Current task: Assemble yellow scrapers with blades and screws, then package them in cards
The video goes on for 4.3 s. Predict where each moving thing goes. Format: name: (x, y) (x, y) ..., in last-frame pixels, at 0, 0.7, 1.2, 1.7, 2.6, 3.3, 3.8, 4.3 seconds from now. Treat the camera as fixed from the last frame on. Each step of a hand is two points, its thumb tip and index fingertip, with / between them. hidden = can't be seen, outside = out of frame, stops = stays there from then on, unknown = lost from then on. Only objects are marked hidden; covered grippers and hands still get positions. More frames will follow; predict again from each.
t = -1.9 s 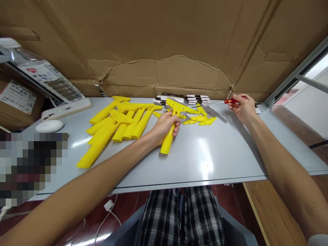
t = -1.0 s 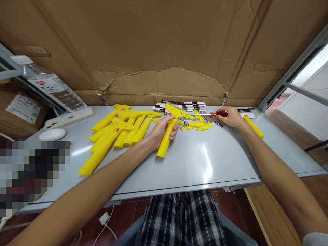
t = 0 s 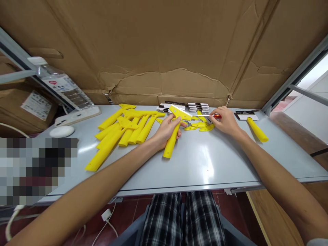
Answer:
left hand: (184, 117)/(180, 118) (173, 116)/(172, 116) (173, 116)/(172, 116) (175, 116)/(173, 116) (180, 122)/(179, 121) (184, 119)/(181, 121) (182, 121)/(181, 121) (181, 122)/(180, 121)
right hand: (211, 116)/(210, 117) (185, 124)/(181, 124) (183, 127)/(182, 128) (187, 129)/(186, 130) (187, 115)/(188, 117) (182, 119)/(183, 120) (185, 120)/(185, 121) (185, 121)/(188, 120)

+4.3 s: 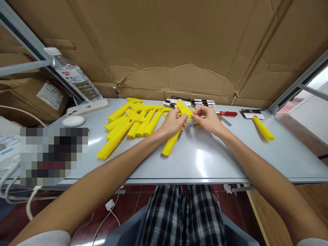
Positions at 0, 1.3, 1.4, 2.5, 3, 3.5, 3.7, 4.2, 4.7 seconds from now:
yellow plastic scraper: (177, 129) (180, 118) (180, 118) (185, 124) (179, 119) (179, 122) stops
left hand: (188, 117)/(187, 116) (185, 119)/(186, 104) (184, 118)/(187, 104) (195, 118)/(196, 108) (184, 109)/(183, 103) (187, 114)/(187, 107) stops
right hand: (192, 117)/(194, 116) (197, 112)/(199, 104) (199, 112)/(200, 102) (194, 110)/(193, 107) (197, 114)/(196, 110) (197, 125)/(194, 126) (198, 125)/(193, 126) (199, 126)/(197, 127) (199, 126)/(196, 127)

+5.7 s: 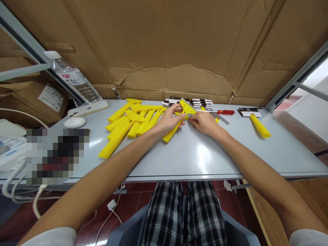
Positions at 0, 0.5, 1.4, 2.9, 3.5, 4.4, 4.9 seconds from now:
yellow plastic scraper: (178, 122) (179, 123) (182, 129) (179, 125) stops
red-handled screwdriver: (217, 111) (217, 111) (217, 111) (217, 111) (230, 97) (219, 100) (220, 100)
left hand: (188, 114)/(186, 108) (189, 116)/(186, 110) (194, 121)/(193, 117) (187, 116)/(184, 112) stops
right hand: (192, 120)/(189, 122) (198, 118)/(195, 119) (192, 113)/(193, 113) (217, 115)/(220, 113) (241, 86)/(244, 86) (230, 91)/(236, 93) (230, 92)/(235, 93)

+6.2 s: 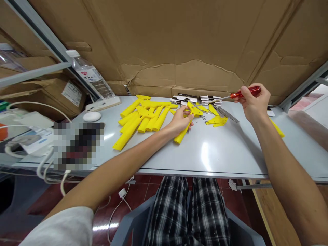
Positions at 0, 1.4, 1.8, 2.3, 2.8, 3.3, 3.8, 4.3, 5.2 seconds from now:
right hand: (241, 87)/(248, 89) (247, 82)/(251, 87) (249, 81)/(253, 86) (255, 79)/(257, 86) (251, 81)/(254, 86) (247, 84)/(250, 84) (241, 88)/(248, 84) (242, 87)/(249, 88) (241, 86)/(251, 89)

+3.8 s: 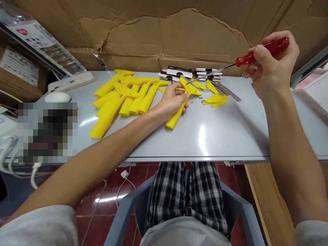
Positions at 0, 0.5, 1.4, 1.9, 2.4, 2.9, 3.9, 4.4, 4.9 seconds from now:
right hand: (253, 49)/(263, 43) (256, 45)/(264, 49) (255, 44)/(266, 52) (251, 52)/(269, 42) (254, 46)/(267, 47) unknown

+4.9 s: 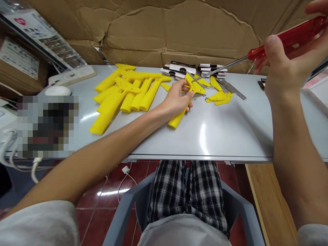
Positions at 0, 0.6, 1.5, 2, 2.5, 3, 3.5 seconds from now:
right hand: (272, 42)/(309, 6) (269, 38)/(295, 15) (279, 44)/(304, 21) (270, 47)/(295, 24) (269, 47)/(293, 27) (272, 46)/(300, 24) (269, 48)/(295, 26)

